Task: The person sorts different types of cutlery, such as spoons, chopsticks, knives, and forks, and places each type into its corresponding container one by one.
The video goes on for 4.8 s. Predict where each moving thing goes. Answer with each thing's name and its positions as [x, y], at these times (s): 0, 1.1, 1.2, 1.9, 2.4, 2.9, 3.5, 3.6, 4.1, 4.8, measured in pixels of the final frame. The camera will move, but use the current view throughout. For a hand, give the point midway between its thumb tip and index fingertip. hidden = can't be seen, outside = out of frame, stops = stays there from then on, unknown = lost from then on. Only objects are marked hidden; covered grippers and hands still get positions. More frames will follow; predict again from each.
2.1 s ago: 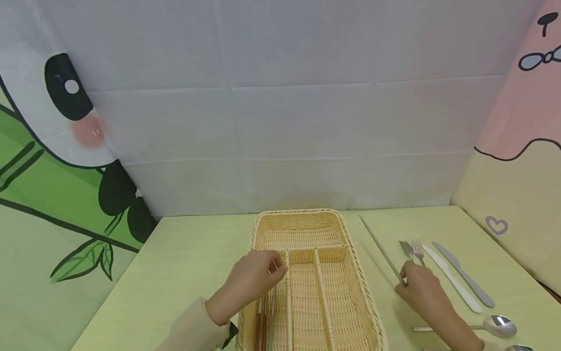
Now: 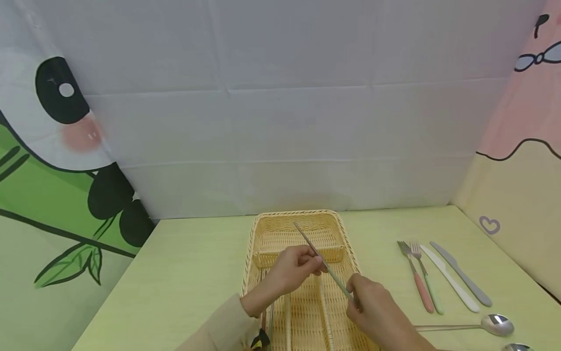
green-handled metal chopstick: [324, 262] [315, 257] [312, 256] [284, 262] [274, 281] [272, 301] [271, 315] [271, 315] [271, 315] [278, 316]
left hand: [315, 259] [307, 252] [304, 252] [278, 255] [268, 277] [267, 296] [265, 303] stops
right hand: [340, 297] [335, 294] [337, 292] [372, 281] [389, 280] [404, 279] [413, 288] [415, 290] [412, 297] [412, 298]

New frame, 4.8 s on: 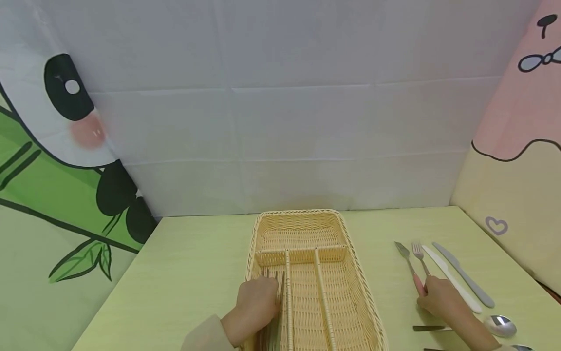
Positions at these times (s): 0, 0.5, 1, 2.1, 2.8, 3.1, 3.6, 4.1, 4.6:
pink-handled fork: [415, 273] [415, 273] [412, 266] [379, 257] [349, 263] [338, 266] [329, 272] [326, 271] [324, 270]
left hand: [267, 302] [271, 293] [272, 281] [295, 266] [317, 269] [320, 268] [321, 271] [319, 269] [315, 267]
right hand: [415, 298] [415, 297] [411, 291] [382, 285] [355, 294] [346, 298] [339, 303] [332, 303] [325, 299]

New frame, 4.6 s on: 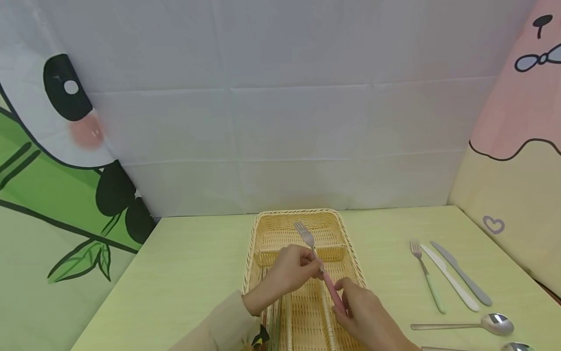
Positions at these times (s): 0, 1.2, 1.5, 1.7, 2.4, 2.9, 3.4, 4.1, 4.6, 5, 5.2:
pink-handled fork: [323, 269] [299, 284] [296, 293] [296, 296] [299, 307] [306, 307] stops
green-handled fork: [426, 274] [426, 274] [426, 274] [426, 274] [426, 274] [426, 274] [423, 272] [414, 267] [396, 261] [381, 261] [374, 265]
left hand: [314, 266] [292, 278] [290, 288] [288, 291] [284, 296] [286, 296] [290, 288] [298, 275] [305, 266] [315, 265] [321, 265]
right hand: [324, 298] [373, 276] [387, 276] [396, 276] [417, 281] [424, 290] [425, 291] [416, 288] [397, 283] [383, 283] [376, 285]

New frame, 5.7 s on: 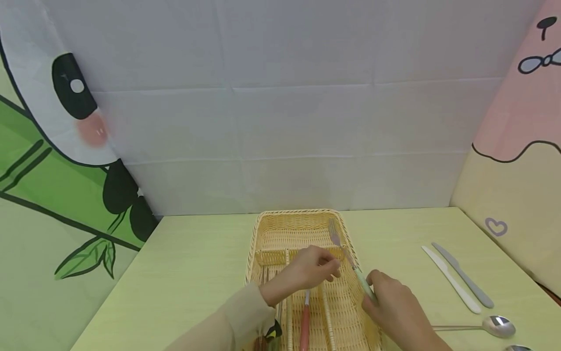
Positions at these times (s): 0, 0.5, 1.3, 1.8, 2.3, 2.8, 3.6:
green-handled fork: [354, 266] [346, 268] [340, 266] [333, 265] [316, 266] [303, 278] [298, 290]
left hand: [333, 265] [336, 264] [331, 262] [324, 257] [308, 258] [295, 270] [287, 283]
right hand: [358, 292] [351, 297] [340, 295] [336, 290] [355, 282] [383, 274] [414, 272]

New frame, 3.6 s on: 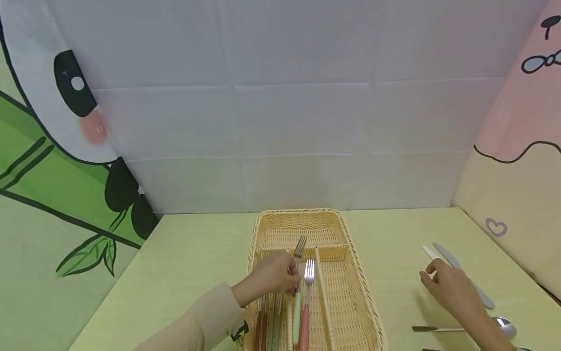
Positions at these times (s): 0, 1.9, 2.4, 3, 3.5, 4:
green-handled fork: [298, 290] [300, 305] stops
white plastic knife: [434, 256] [454, 278] [452, 277] [449, 274] [436, 272] [407, 261]
left hand: [288, 282] [287, 292] [290, 282] [299, 271] [310, 266] [324, 263]
right hand: [415, 272] [454, 290] [450, 292] [446, 289] [428, 279] [402, 277]

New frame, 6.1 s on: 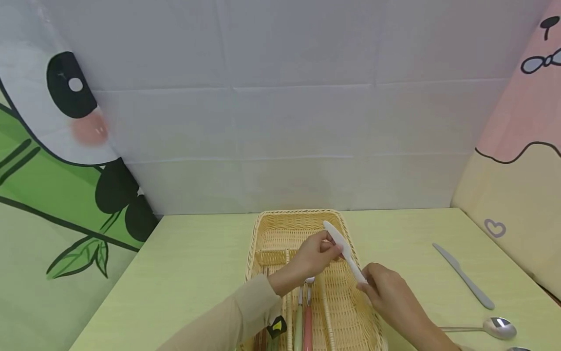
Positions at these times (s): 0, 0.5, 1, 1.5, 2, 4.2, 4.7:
white plastic knife: [350, 259] [346, 256] [334, 263] [331, 278] [332, 289] [338, 317] [339, 319]
left hand: [333, 246] [330, 240] [321, 244] [320, 261] [323, 273] [326, 287] [327, 286]
right hand: [350, 283] [348, 281] [368, 274] [394, 270] [420, 271] unknown

